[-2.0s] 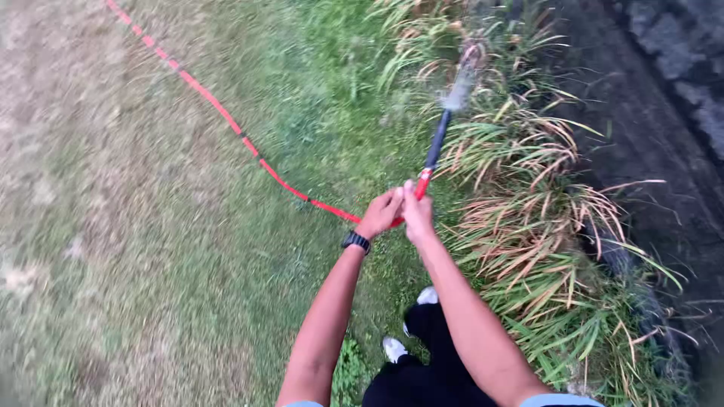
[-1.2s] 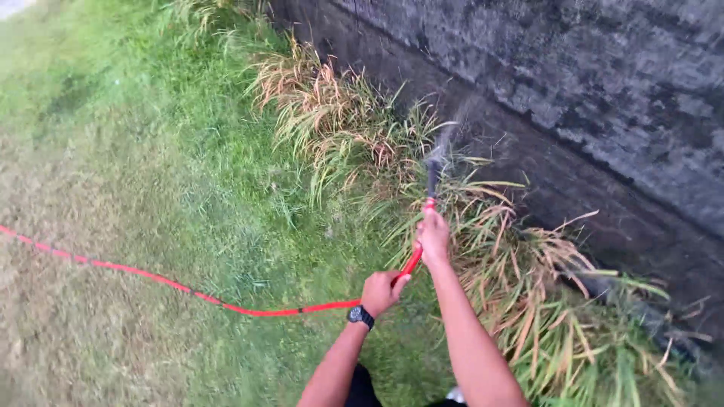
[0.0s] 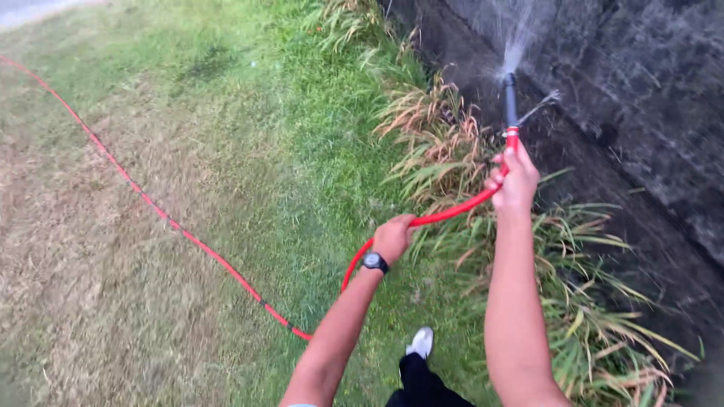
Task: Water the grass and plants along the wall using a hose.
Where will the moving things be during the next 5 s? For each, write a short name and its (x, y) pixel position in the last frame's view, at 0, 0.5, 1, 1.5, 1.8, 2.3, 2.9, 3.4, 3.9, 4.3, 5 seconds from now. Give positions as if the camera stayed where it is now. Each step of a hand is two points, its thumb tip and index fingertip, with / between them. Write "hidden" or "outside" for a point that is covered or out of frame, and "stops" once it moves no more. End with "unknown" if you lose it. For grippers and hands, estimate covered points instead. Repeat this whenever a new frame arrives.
red garden hose with black nozzle: (512, 141) (480, 178) (465, 169) (428, 147) (400, 121) (382, 94) (393, 60) (415, 31) (386, 15) (366, 13) (337, 13)
left hand: (416, 229)/(412, 224) (420, 214)/(411, 199) (354, 187)/(350, 182) (330, 139)/(325, 133) (308, 123)/(308, 118) (296, 91)/(294, 84) (319, 34)/(320, 30) (331, 20)/(332, 17) outside outside outside
right hand: (510, 151)/(513, 135) (479, 181)/(481, 172) (463, 172)/(465, 162) (426, 148)/(432, 141) (396, 123)/(403, 118) (379, 97)/(386, 91) (389, 62)/(396, 58) (411, 32)/(419, 29) (382, 15)/(390, 15) (362, 14)/(370, 12) (332, 13)/(341, 13)

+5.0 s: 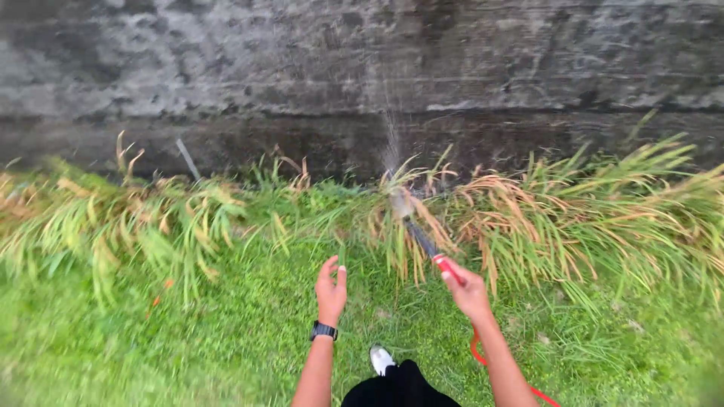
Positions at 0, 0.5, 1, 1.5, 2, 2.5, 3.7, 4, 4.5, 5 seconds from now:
red garden hose with black nozzle: (446, 267) (359, 324) (285, 308) (211, 311) (195, 283) (137, 249) outside outside outside outside
left hand: (344, 269)/(336, 257) (225, 406)/(212, 398) outside outside (8, 376)/(2, 368) outside outside outside outside outside
right hand: (444, 276)/(444, 261) (359, 332)/(356, 314) (284, 314)/(286, 298) (211, 314)/(214, 301) (192, 286)/(198, 278) (133, 254)/(136, 244) outside outside outside outside

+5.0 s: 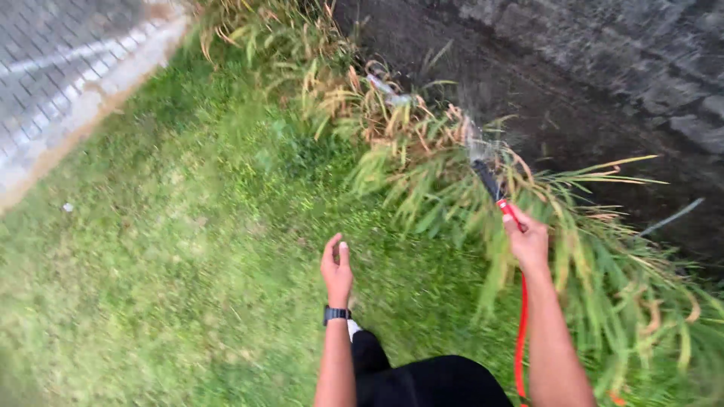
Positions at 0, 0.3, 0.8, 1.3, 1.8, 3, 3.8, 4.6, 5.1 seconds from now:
red garden hose with black nozzle: (508, 211) (414, 182) (330, 112) (309, 71) (261, 58) outside outside outside outside
left hand: (344, 248)/(341, 237) (265, 229)/(265, 219) (240, 156)/(238, 149) (228, 100)/(227, 95) (180, 81)/(181, 78) (46, 25)/(46, 22) outside outside outside
right hand: (506, 217)/(509, 203) (413, 187)/(416, 175) (329, 117)/(329, 108) (306, 74)/(309, 67) (260, 60)/(265, 53) outside outside outside outside

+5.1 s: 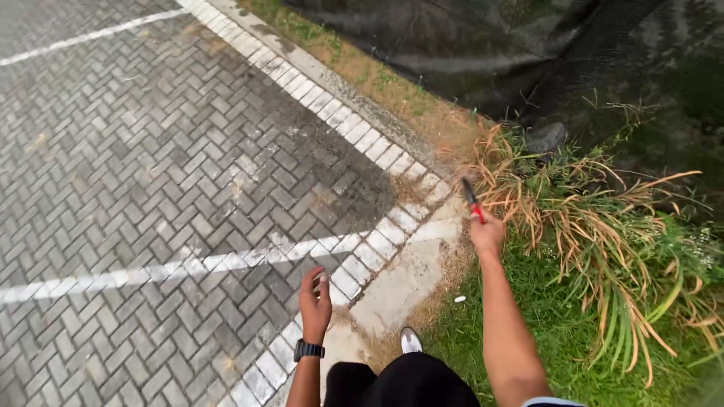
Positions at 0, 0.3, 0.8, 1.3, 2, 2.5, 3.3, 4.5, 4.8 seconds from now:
red garden hose with black nozzle: (477, 213) (415, 170) (387, 109) (413, 128) (426, 141) (416, 136) outside (287, 15) outside
left hand: (326, 276)/(324, 267) (316, 223)/(316, 216) (258, 150)/(260, 144) (292, 104)/(295, 99) (327, 82)/(331, 78) (327, 65)/(331, 62) (296, 32)/(299, 31) (207, 27)/(211, 27) (196, 2)/(200, 3)
right hand: (470, 214)/(475, 209) (415, 180)/(420, 171) (383, 111)/(393, 101) (409, 129)/(418, 121) (422, 140)/(430, 139) (414, 136)/(418, 136) outside (284, 16)/(289, 13) outside

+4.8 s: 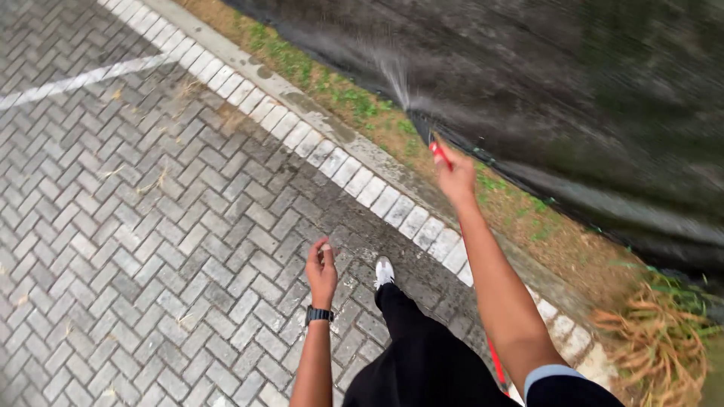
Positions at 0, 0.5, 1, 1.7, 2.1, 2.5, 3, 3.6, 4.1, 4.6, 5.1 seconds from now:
red garden hose with black nozzle: (439, 151) (418, 150) (336, 110) (221, 2) (245, 12) outside (218, 19) outside outside outside outside
left hand: (326, 247)/(325, 238) (270, 192)/(268, 186) (213, 146)/(216, 141) (165, 86)/(170, 83) (125, 37)/(129, 36) (130, 45)/(133, 45) (104, 25)/(110, 25) outside outside outside outside
right hand: (439, 158)/(440, 143) (416, 148)/(423, 149) (333, 113)/(335, 113) (218, 5)/outside (241, 13)/(241, 8) outside (214, 21)/(220, 17) outside outside outside outside

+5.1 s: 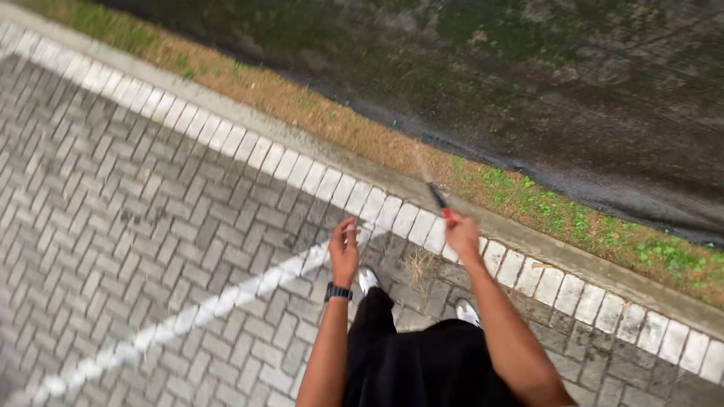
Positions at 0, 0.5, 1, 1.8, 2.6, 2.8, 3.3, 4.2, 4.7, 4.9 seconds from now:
red garden hose with black nozzle: (449, 216) (393, 175) (581, 288) (544, 265) (482, 215) (455, 209) (412, 210) (405, 188) (427, 192) (413, 188)
left hand: (351, 228)/(353, 222) (323, 190)/(328, 183) (351, 205)/(356, 199) (428, 229)/(434, 225) (357, 228)/(361, 221) (325, 217)/(331, 211) (274, 217)/(282, 209) (305, 199)/(303, 182) (324, 199)/(319, 179) (312, 209)/(303, 193)
right hand: (445, 221)/(443, 212) (392, 180)/(390, 171) (575, 286)/(577, 288) (553, 269)/(552, 259) (474, 221)/(482, 206) (446, 216)/(455, 199) (406, 211)/(417, 197) (404, 192)/(414, 176) (423, 196)/(427, 184) (411, 193)/(413, 181)

